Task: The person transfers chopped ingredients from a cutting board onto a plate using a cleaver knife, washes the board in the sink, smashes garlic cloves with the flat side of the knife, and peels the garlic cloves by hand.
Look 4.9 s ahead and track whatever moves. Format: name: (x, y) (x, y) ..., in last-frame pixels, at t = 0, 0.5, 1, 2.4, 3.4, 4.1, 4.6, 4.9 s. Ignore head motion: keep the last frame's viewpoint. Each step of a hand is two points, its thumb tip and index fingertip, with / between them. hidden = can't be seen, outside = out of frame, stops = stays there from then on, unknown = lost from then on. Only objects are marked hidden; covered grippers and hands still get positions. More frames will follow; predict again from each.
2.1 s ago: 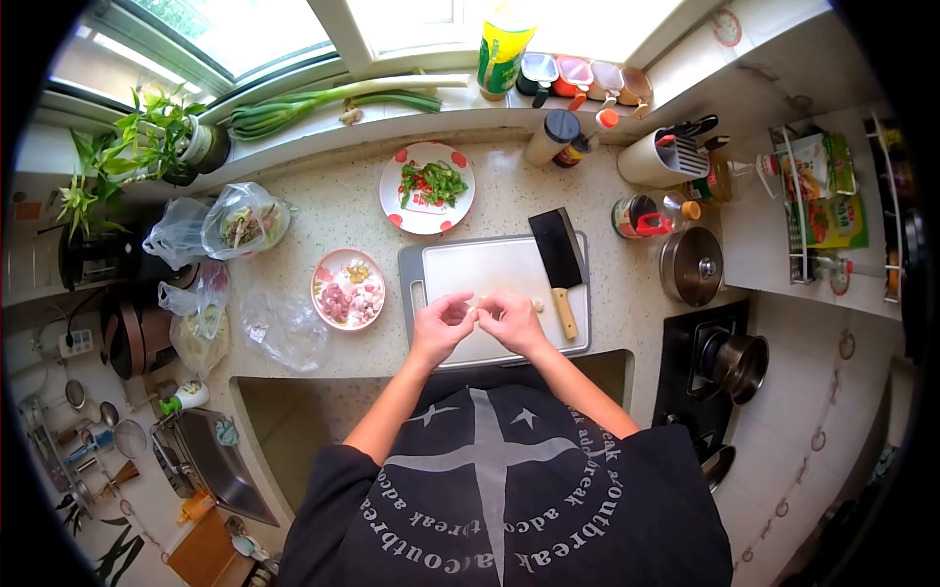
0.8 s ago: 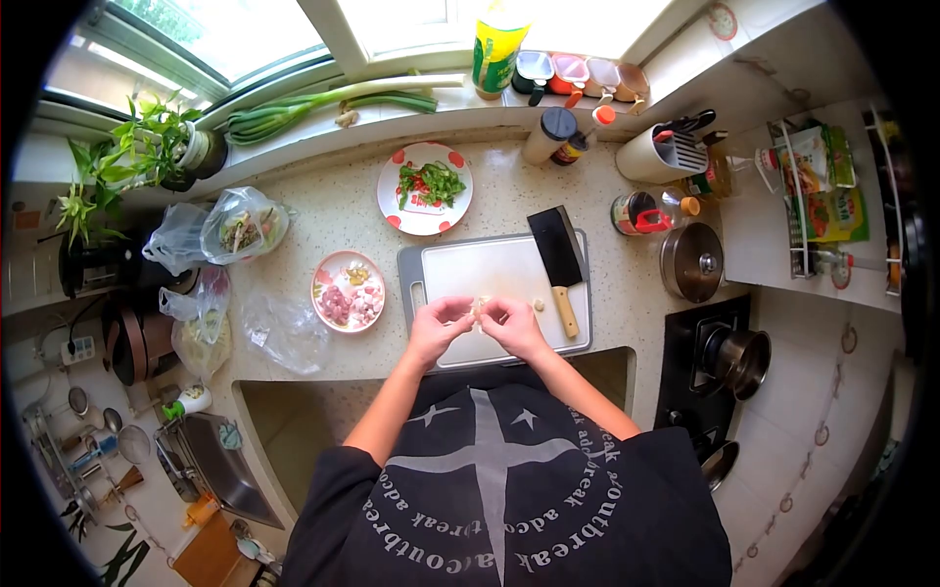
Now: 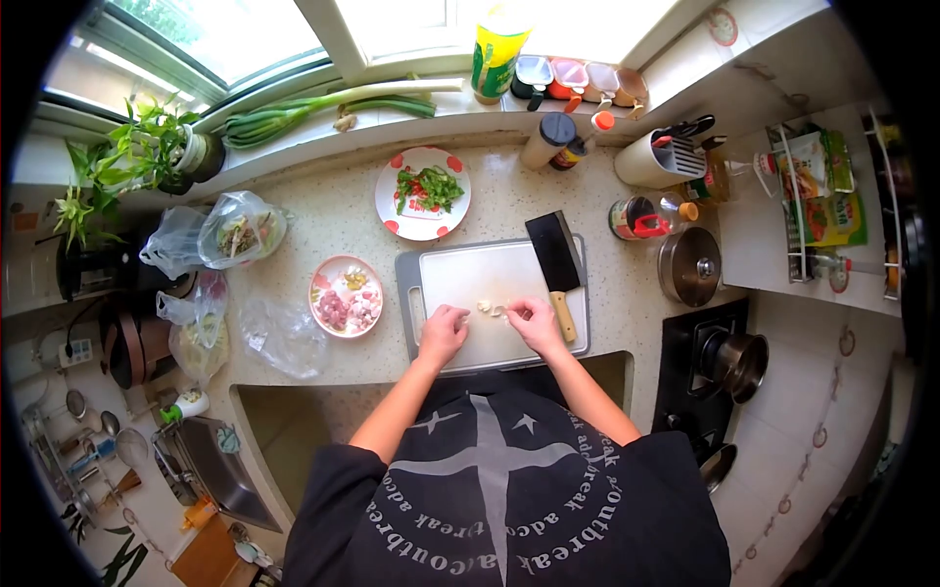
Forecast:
clear plastic bag of vegetable scraps: (242, 230) (242, 230) (242, 230) (306, 197) (317, 198) stops
left hand: (465, 326)/(467, 314) (441, 300)/(435, 288) (404, 286)/(403, 284) (358, 175)/(349, 172) (456, 298)/(451, 293) (395, 251)/(390, 251) (310, 196)/(304, 198) (309, 202)/(304, 199)
right hand: (508, 312)/(512, 310) (458, 257)/(462, 255) (434, 292)/(436, 285) (518, 314)/(520, 313) (470, 314)/(466, 306) (465, 305)/(459, 292) (482, 316)/(479, 307) (483, 320)/(480, 311)

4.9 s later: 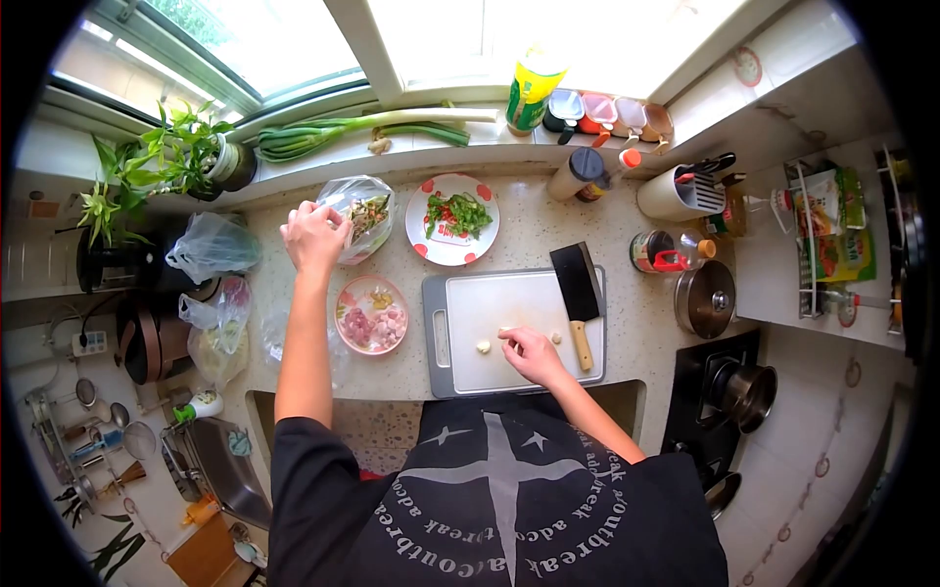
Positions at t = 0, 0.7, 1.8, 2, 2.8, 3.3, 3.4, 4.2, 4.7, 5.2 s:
left hand: (343, 223)/(337, 220) (343, 218)/(340, 197) (490, 338)/(497, 328) (492, 339)/(497, 331) (485, 335)/(492, 327) (491, 344)/(497, 335) stops
right hand: (505, 346)/(503, 338) (523, 346)/(526, 332) (506, 338)/(507, 337) (507, 339)/(506, 336) (512, 347)/(511, 344) (509, 348)/(512, 340) (511, 345)/(512, 340) (513, 350)/(506, 346) (509, 349)/(504, 344) (513, 341)/(508, 336)

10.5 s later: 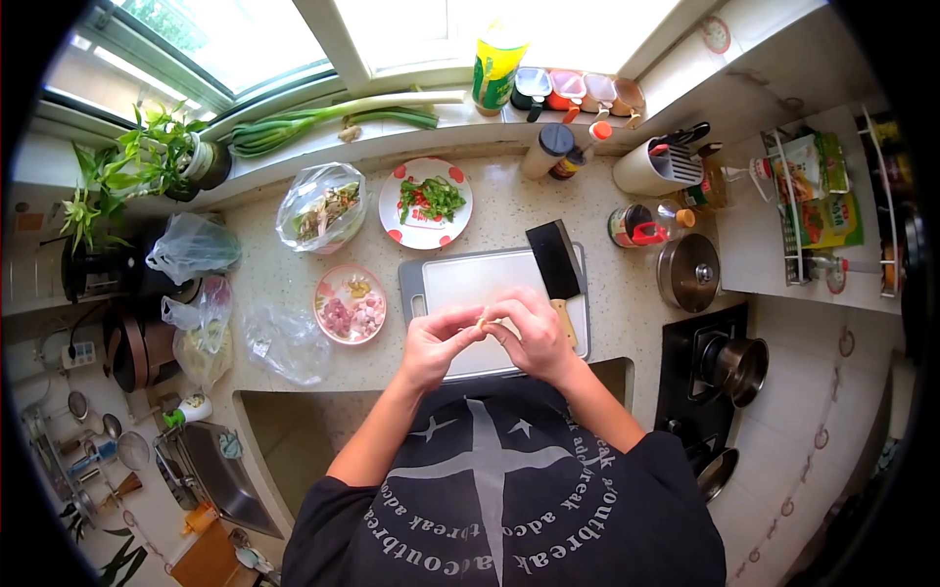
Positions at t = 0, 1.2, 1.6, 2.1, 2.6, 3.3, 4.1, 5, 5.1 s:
left hand: (479, 332)/(483, 310) (459, 315)/(467, 296) (457, 314)/(463, 292) (467, 318)/(461, 289) (471, 329)/(468, 295) (477, 331)/(470, 292) (477, 335)/(474, 297) (472, 318)/(476, 295) (468, 317)/(472, 294)

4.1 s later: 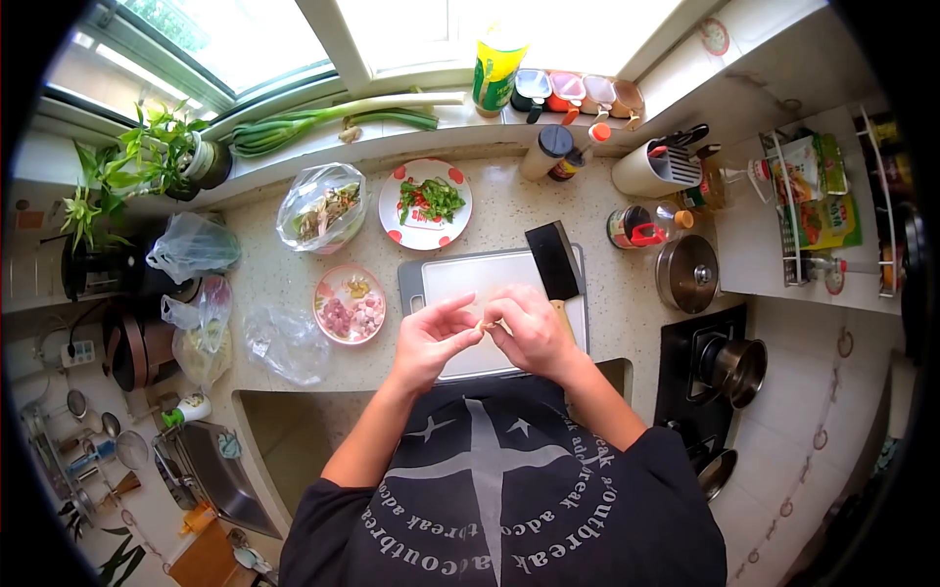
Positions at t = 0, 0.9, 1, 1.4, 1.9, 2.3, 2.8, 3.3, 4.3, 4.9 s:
left hand: (477, 335)/(474, 297) (472, 318)/(475, 295) (467, 317)/(471, 294) (466, 320)/(472, 296) (459, 330)/(462, 293) (434, 330)/(436, 286) (384, 321)/(377, 286) (379, 326)/(373, 295) (414, 337)/(400, 311) (460, 318)/(465, 299)
right hand: (491, 323)/(495, 319) (492, 334)/(492, 329) (493, 337)/(492, 332) (501, 314)/(506, 310) (504, 298)/(506, 294) (445, 284)/(449, 282) (327, 205)/(327, 197) (319, 206)/(304, 201) (328, 202)/(302, 198) (524, 336)/(526, 320)

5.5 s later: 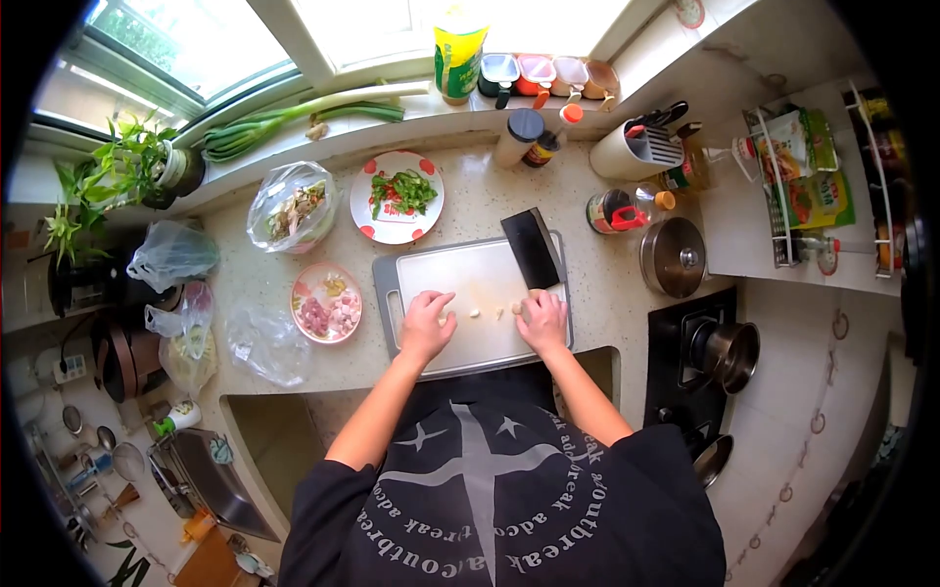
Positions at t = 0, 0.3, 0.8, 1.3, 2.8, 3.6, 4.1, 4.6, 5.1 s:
beige garlic clove: (517, 310) (512, 307) (478, 302) (465, 303) stops
left hand: (451, 314)/(451, 296) (463, 315)/(463, 296) (474, 306)/(475, 299) (458, 309)/(465, 299) (452, 307)/(462, 304) (453, 303)/(461, 305) (450, 310)/(460, 312) stops
right hand: (523, 316)/(526, 305) (515, 311)/(519, 304) (481, 309)/(486, 301) (478, 306)/(479, 302) (476, 308)/(471, 306) (474, 305)/(473, 302) (477, 306)/(480, 303) (482, 299)/(482, 294) (471, 307)/(471, 301)

